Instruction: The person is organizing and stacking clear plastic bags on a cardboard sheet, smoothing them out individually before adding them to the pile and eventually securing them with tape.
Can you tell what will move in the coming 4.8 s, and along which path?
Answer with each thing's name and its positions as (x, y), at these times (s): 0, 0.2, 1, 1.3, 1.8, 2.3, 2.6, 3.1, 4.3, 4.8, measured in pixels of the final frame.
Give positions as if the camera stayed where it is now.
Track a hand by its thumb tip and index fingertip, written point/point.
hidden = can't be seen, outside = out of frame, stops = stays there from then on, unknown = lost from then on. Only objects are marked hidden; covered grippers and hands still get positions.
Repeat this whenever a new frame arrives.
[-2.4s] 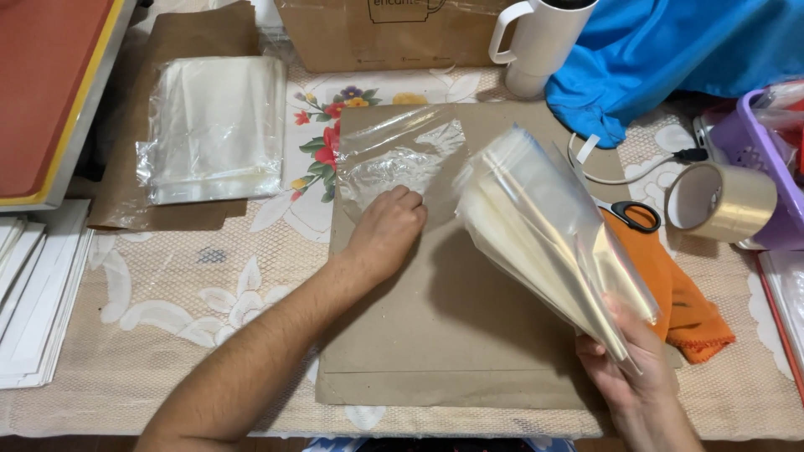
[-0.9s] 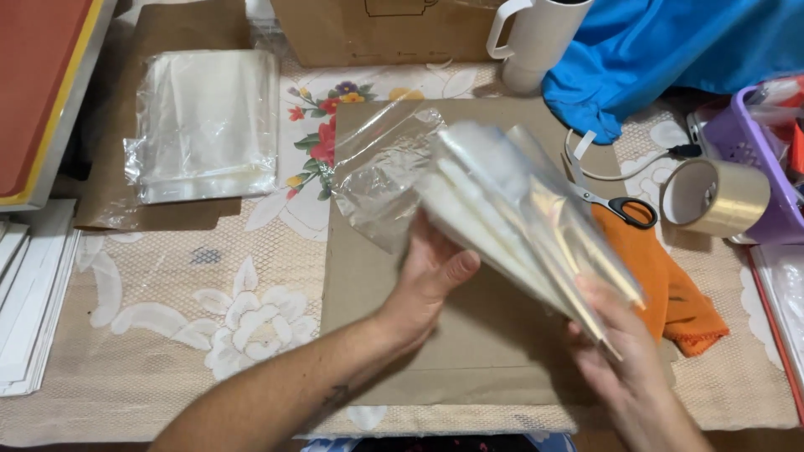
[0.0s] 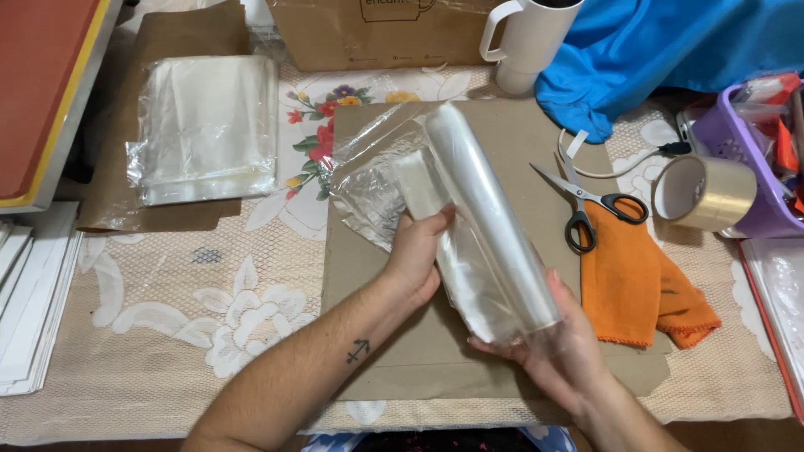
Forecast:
stack of clear plastic bags: (480, 232) (480, 238) (519, 262) (504, 281) (472, 279) (466, 292) (461, 302) stops
single clear plastic outer bag: (381, 173) (381, 173) (381, 173) (395, 161) (384, 153) (452, 152) (452, 152) (397, 157) (441, 147) (400, 102)
left hand: (454, 207)/(453, 195) (451, 218)/(443, 201) (429, 240)/(431, 228) (387, 233)/(386, 232) (372, 147)/(373, 145) (396, 207)/(403, 195) (392, 227)/(397, 225) (396, 229)/(398, 216) (408, 211)/(437, 182) (424, 212)/(455, 178)
right hand: (549, 274)/(509, 253) (583, 269)/(530, 257) (542, 258)/(548, 233) (527, 271)/(527, 248) (497, 272)/(494, 250) (485, 282)/(503, 227) (466, 229)/(464, 194) (418, 220)/(428, 209) (384, 146)/(396, 123) (347, 131)/(356, 42)

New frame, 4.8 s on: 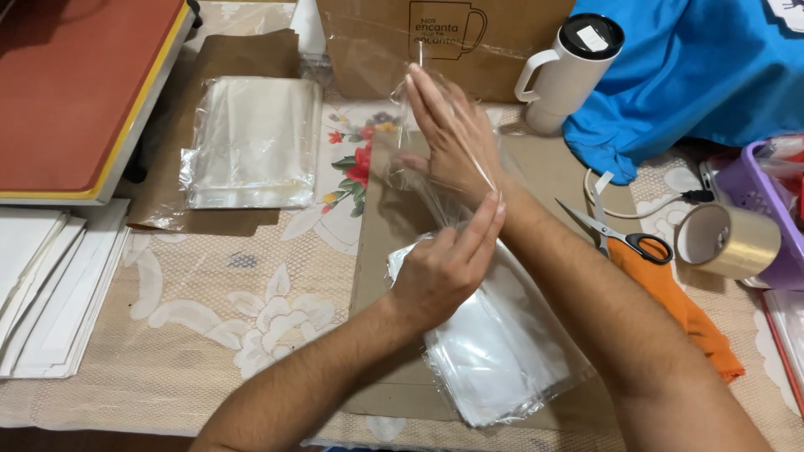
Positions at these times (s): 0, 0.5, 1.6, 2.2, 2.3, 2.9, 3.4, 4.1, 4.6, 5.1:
stack of clear plastic bags: (490, 329) (490, 329) (490, 329) (478, 322) (482, 320) (490, 318) (488, 299) (464, 283) (497, 231) (492, 284)
single clear plastic outer bag: (450, 132) (460, 136) (480, 134) stops
left hand: (466, 235)/(498, 206) (494, 248)/(525, 229) (422, 234)/(428, 218) (421, 313)/(429, 294) (425, 321)/(433, 291) (429, 329)/(436, 290) (407, 274)/(468, 275) (439, 267)/(432, 254) (435, 263)/(441, 250) (451, 309)/(451, 292)
right hand: (393, 154)/(413, 76) (419, 82)/(442, 96) (532, 255)/(542, 227) (517, 276)/(508, 287) (511, 285)/(504, 293) (509, 299)/(506, 283) (528, 282)/(515, 277) (496, 259)/(490, 253) (510, 285)/(512, 276) (488, 323)/(498, 298)

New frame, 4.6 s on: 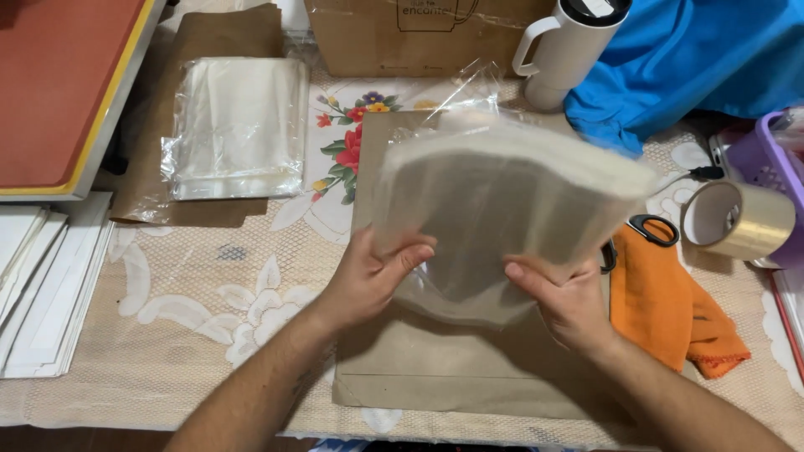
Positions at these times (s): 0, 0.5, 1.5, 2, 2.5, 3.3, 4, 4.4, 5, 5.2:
stack of clear plastic bags: (490, 220) (486, 275) (484, 259) (479, 251) (474, 237) (456, 243) (458, 226) (461, 211) (421, 212) (438, 218)
left hand: (426, 255)/(432, 241) (443, 302)/(444, 284) (436, 270)/(439, 257) (442, 246)/(445, 239) (443, 237)/(449, 221) (433, 227)/(429, 211) (436, 234)/(436, 219) (432, 235)/(433, 221) (436, 210)/(422, 176) (458, 218)/(443, 194)
right hand: (505, 275)/(507, 265) (484, 313)/(494, 287) (491, 297)/(497, 298) (544, 241)/(525, 247) (520, 278)/(509, 249) (513, 238)/(502, 235) (516, 233)/(515, 228) (509, 251)/(531, 217) (509, 252)/(491, 212) (473, 273)/(449, 208)

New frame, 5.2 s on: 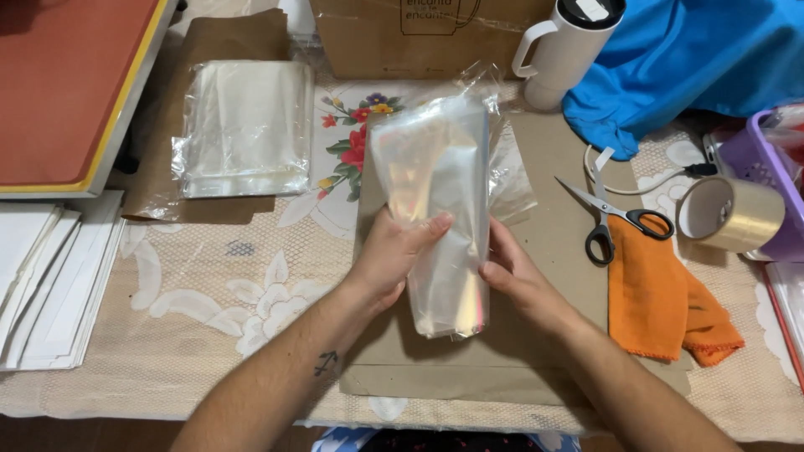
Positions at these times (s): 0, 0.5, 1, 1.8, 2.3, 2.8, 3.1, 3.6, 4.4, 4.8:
stack of clear plastic bags: (440, 216) (474, 243) (574, 250) (535, 233) (506, 269) (520, 252) (528, 231) (498, 252) (527, 223) (500, 249)
single clear plastic outer bag: (500, 151) (500, 151) (500, 151) (456, 135) (459, 122) (464, 117) (488, 110) (492, 131) (584, 213) (529, 239)
left hand: (459, 215)/(445, 192) (484, 218)/(437, 160) (449, 228)/(451, 205) (463, 218)/(465, 216) (454, 217)/(465, 187) (455, 204)/(485, 181) (495, 240)/(537, 234) (465, 292)/(554, 265) (542, 340)/(564, 292) (401, 179)/(471, 176)
right hand: (475, 265)/(450, 206) (473, 263)/(464, 254) (574, 270)/(556, 249) (542, 254)/(533, 231) (510, 289)/(495, 255) (511, 260)/(509, 239) (528, 241)/(523, 231) (505, 259)/(504, 236) (529, 226)/(529, 205) (495, 252)/(493, 237)

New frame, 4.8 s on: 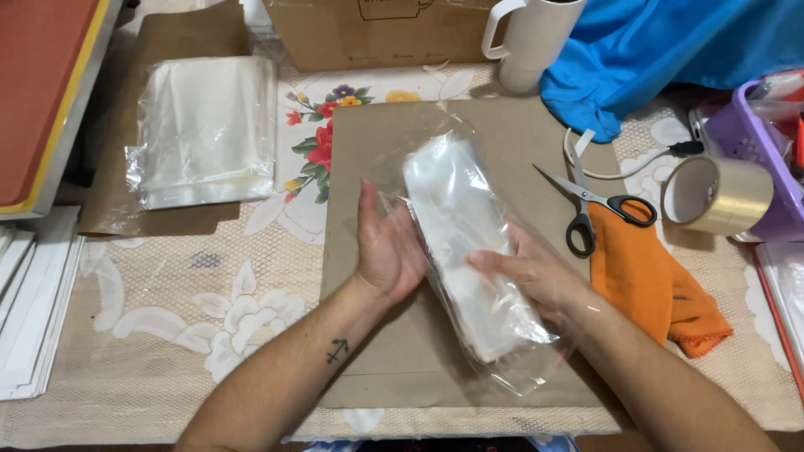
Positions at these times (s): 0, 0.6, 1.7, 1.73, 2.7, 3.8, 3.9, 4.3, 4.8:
stack of clear plastic bags: (471, 249) (463, 239) (458, 197) (462, 205) (465, 273) (452, 295) (450, 297) (455, 297) (435, 317)
single clear plastic outer bag: (475, 251) (465, 245) (458, 201) (461, 208) (459, 269) (445, 293) (444, 295) (446, 294) (429, 314)
left hand: (359, 182)/(439, 171) (389, 194)/(434, 183) (291, 150)/(386, 138) (285, 140)/(383, 137) (391, 241)/(397, 218) (383, 248)/(388, 236) (387, 253)/(390, 234) (385, 241)/(387, 237) (469, 232)/(468, 232)
right hand: (464, 253)/(466, 235) (494, 212)/(467, 242) (538, 201)/(533, 193) (538, 202)/(535, 195) (502, 223)/(500, 218) (535, 237)/(513, 213) (527, 240)/(503, 209) (505, 231)/(501, 213) (475, 243)/(471, 232)

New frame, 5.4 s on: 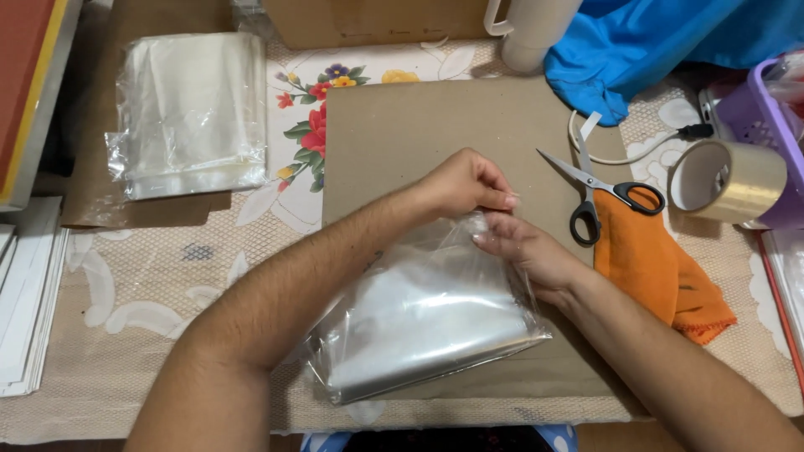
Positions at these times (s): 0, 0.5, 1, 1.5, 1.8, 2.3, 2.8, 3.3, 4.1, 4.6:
stack of clear plastic bags: (427, 314) (405, 266) (405, 266) (405, 266) (410, 261) (433, 264) (416, 245) (412, 262) (386, 303) (395, 309)
single clear plastic outer bag: (430, 308) (432, 271) (432, 271) (425, 269) (439, 266) (448, 219) (423, 203) (407, 252) (383, 275) (394, 274)
left hand: (518, 207)/(517, 204) (426, 221)/(411, 167) (437, 321)/(430, 246) (446, 306)/(427, 239) (440, 291)/(409, 222) (378, 198)/(344, 25) (386, 196)/(378, 194) (316, 181)/(348, 159) (297, 119)/(267, 113) (262, 91)/(271, 96)
right hand: (467, 232)/(461, 221) (543, 241)/(536, 211) (526, 244)/(548, 231) (520, 253)/(524, 259) (521, 215)/(516, 218) (444, 44)/(433, 59) (707, 133)/outside (524, 233)/(565, 228) (628, 145)/(615, 146) (685, 120)/(642, 125)

